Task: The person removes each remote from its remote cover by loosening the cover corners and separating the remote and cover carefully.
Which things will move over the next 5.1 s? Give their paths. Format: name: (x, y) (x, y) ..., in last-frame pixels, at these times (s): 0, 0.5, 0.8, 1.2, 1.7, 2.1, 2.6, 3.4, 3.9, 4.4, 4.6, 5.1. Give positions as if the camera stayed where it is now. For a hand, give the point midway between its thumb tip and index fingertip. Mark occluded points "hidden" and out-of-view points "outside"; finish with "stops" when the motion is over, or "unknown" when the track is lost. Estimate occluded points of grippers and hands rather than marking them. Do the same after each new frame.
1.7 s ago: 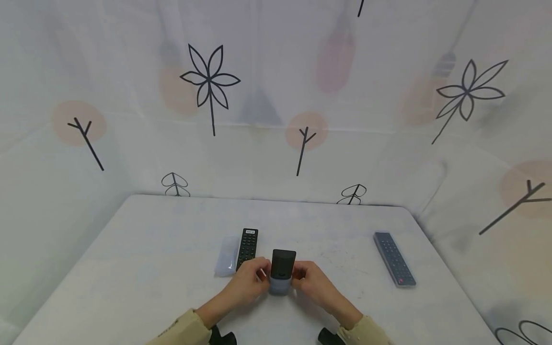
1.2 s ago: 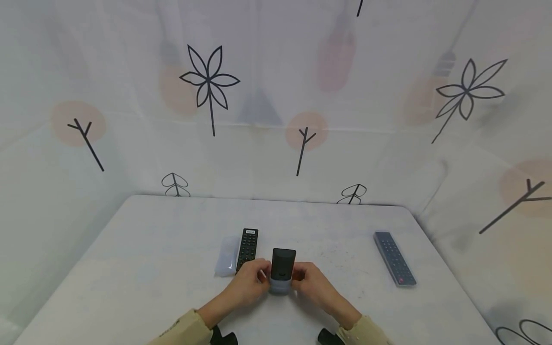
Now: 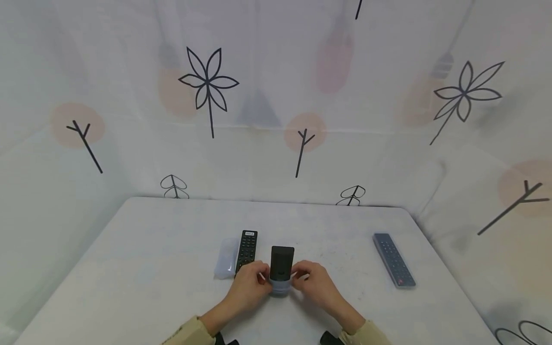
black remote control: (281, 265) (282, 265) (281, 265) (281, 264) (283, 262) (286, 262) (289, 262) (291, 263) (297, 255) (296, 252) (296, 252) (294, 257)
translucent silicone remote cover: (280, 287) (281, 288) (280, 289) (280, 288) (281, 286) (281, 284) (282, 283) (271, 275) (270, 260) (269, 252) stops
left hand: (275, 285) (275, 285) (275, 285) (275, 283) (278, 281) (280, 277) (282, 268) (279, 260) (271, 251) (267, 244) stops
right hand: (298, 280) (303, 260) (303, 253) (296, 254) (294, 253) (298, 252) (302, 252) (307, 252) (319, 245) (325, 246) (325, 250) (319, 260)

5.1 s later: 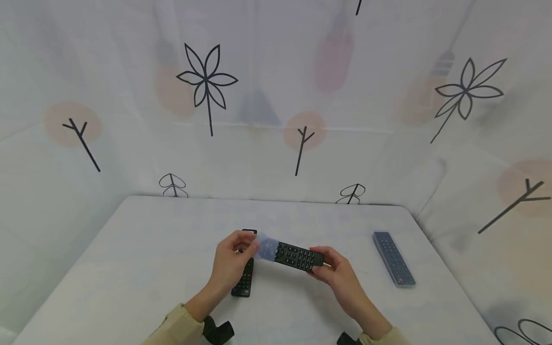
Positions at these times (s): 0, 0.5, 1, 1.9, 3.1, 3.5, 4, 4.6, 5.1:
black remote control: (293, 256) (294, 261) (298, 260) (300, 266) stops
translucent silicone remote cover: (267, 248) (267, 250) (268, 252) (269, 261) (267, 261) (265, 261) (262, 261) (260, 261) (258, 262)
left hand: (266, 243) (269, 249) (263, 251) (263, 260) (258, 259) (256, 260) (255, 259) (253, 259) (250, 260)
right hand: (319, 259) (318, 263) (324, 262) (330, 264) stops

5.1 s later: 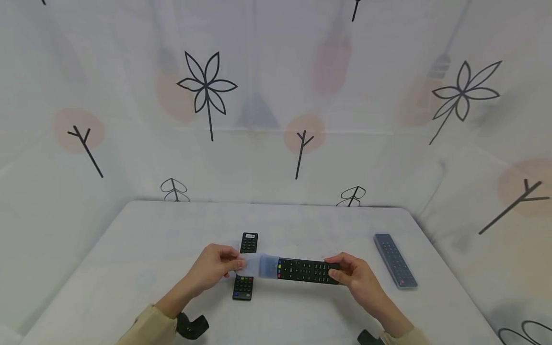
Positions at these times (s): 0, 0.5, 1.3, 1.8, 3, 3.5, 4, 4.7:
black remote control: (302, 269) (317, 269) (341, 268) (329, 270) (313, 280) (305, 274) (293, 268) (281, 263)
translucent silicone remote cover: (260, 265) (243, 256) (216, 241) (233, 243) (266, 250) (267, 255) stops

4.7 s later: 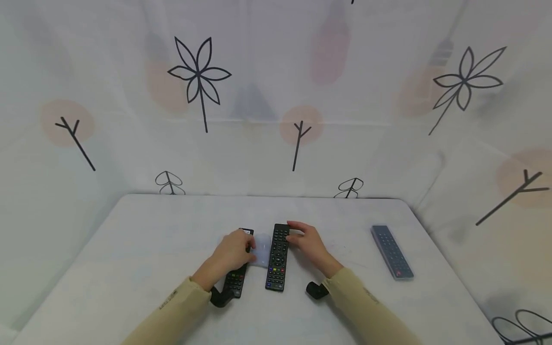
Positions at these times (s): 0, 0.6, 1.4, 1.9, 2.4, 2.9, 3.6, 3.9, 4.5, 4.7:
black remote control: (392, 252) (392, 252) (392, 252) (392, 252) (390, 254) (389, 254) (372, 254) (356, 256) (318, 265) (308, 269)
translucent silicone remote cover: (392, 252) (392, 252) (392, 252) (392, 252) (390, 254) (389, 254) (372, 254) (356, 256) (318, 265) (308, 269)
black remote with white label: (238, 269) (239, 269) (240, 268) (240, 268) (240, 268) (238, 270) (239, 244) stops
left hand: (262, 257) (263, 254) (263, 250) (263, 251) (264, 252) (265, 252) (267, 244) (272, 241) (285, 245) (287, 247)
right hand: (295, 231) (295, 230) (355, 227) (409, 244) (410, 251) (410, 252) (394, 248) (376, 248) (341, 256) (329, 259)

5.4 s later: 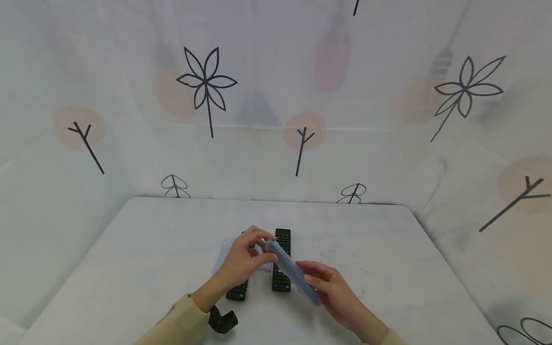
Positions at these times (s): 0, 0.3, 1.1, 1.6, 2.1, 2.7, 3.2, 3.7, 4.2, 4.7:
black remote control: (292, 271) (288, 273) (270, 279) (275, 285) (276, 286) (275, 285) (276, 283) stops
translucent silicone remote cover: (292, 271) (290, 275) (271, 287) (275, 291) stops
left hand: (284, 250) (282, 249) (289, 266) (293, 272) (292, 272) (286, 271) (287, 267) stops
right hand: (306, 270) (297, 274) (293, 263) (291, 271) (291, 271) (289, 272) (290, 269) (292, 264) (294, 263) (294, 260)

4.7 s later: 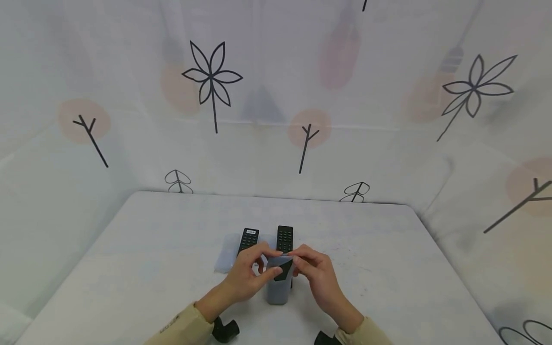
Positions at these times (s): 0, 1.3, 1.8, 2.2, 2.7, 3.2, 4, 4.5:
left hand: (289, 264) (289, 267) (289, 266) (289, 267) (282, 264) (283, 260) (275, 256) (278, 269)
right hand: (297, 257) (298, 259) (298, 261) (292, 267) (292, 267) (292, 267) (295, 269) (297, 270)

